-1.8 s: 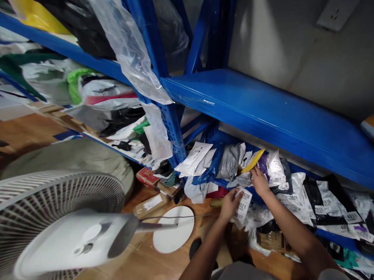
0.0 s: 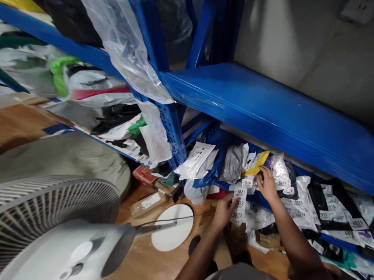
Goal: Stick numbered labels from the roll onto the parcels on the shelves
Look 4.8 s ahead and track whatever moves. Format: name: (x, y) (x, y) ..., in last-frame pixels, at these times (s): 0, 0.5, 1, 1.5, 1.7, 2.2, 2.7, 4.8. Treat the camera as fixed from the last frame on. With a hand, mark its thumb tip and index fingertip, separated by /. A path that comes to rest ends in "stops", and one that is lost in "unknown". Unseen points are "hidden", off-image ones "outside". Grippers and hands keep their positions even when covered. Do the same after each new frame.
strip of numbered labels: (239, 205) (253, 188) (259, 201) (246, 191) (249, 187) (253, 187) (252, 184) (243, 193)
left hand: (240, 198)/(241, 199) (255, 171)/(253, 175) (257, 175)/(256, 186) (245, 176)/(247, 174) (245, 172)/(247, 170) (243, 165)/(243, 167) (243, 163)/(242, 165) (239, 181)/(237, 183)
right hand: (256, 178)/(255, 168) (256, 169)/(255, 170) (256, 173)/(254, 174) (253, 166)/(244, 164) (251, 165)/(243, 164) (245, 164)/(245, 164) (243, 163)/(244, 163) unknown

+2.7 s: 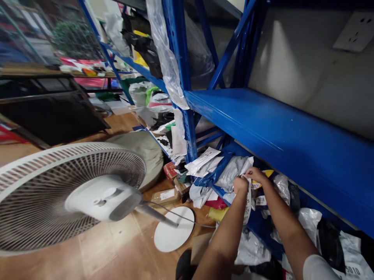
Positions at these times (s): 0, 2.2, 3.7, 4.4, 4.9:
strip of numbered labels: (248, 201) (233, 204) (208, 195) (205, 213) (214, 223)
small white parcel: (248, 164) hidden (248, 166) (248, 167) (247, 172)
left hand: (243, 175)/(242, 178) (232, 191)/(231, 193) (231, 181)/(233, 179) (232, 207)/(243, 191) (243, 217)/(245, 194)

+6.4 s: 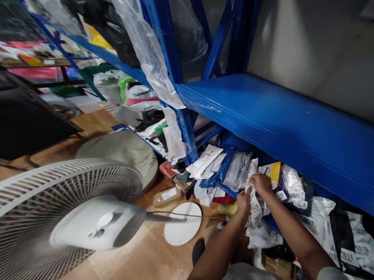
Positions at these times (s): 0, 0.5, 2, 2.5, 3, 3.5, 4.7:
strip of numbered labels: (254, 207) (247, 209) (249, 205) (248, 209) (236, 195) (237, 197) (210, 202)
blue plastic parcel: (220, 173) (220, 173) (220, 173) (220, 173) (220, 173) (220, 173) (218, 182)
left hand: (252, 185)/(250, 194) (248, 197)/(248, 197) (240, 185)/(240, 185) (246, 193)/(242, 194) (237, 181)/(236, 180) (237, 184)/(233, 194) (211, 187)/(208, 196)
right hand: (250, 178)/(250, 181) (245, 179)/(239, 182) (244, 184)/(243, 183) (246, 181)/(243, 181) (238, 177)/(236, 179) (240, 177)/(238, 178) (219, 175)/(216, 172)

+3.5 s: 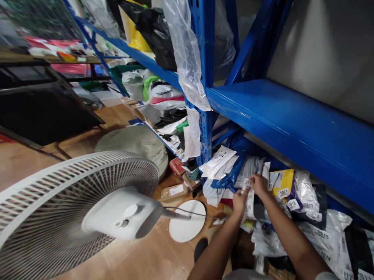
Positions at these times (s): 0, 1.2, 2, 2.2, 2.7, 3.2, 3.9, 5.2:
strip of numbered labels: (249, 201) (223, 203) (214, 194) (217, 193) (218, 192) (219, 191) (217, 180) (213, 184)
blue plastic parcel: (230, 176) (227, 183) (231, 191) stops
white printed envelope: (217, 162) (217, 162) (217, 162) (217, 162) (213, 167) (217, 165) (214, 159) (209, 164)
left hand: (250, 188)/(245, 198) (225, 189)/(221, 197) (219, 181)/(217, 184) (220, 177)/(221, 175) (222, 175)/(217, 181) unknown
right hand: (251, 181)/(250, 182) (231, 177)/(228, 174) (225, 175)/(221, 174) (221, 175)/(221, 177) (223, 173)/(221, 174) (224, 172)/(223, 174) (225, 161)/(223, 159) (223, 172)/(223, 172)

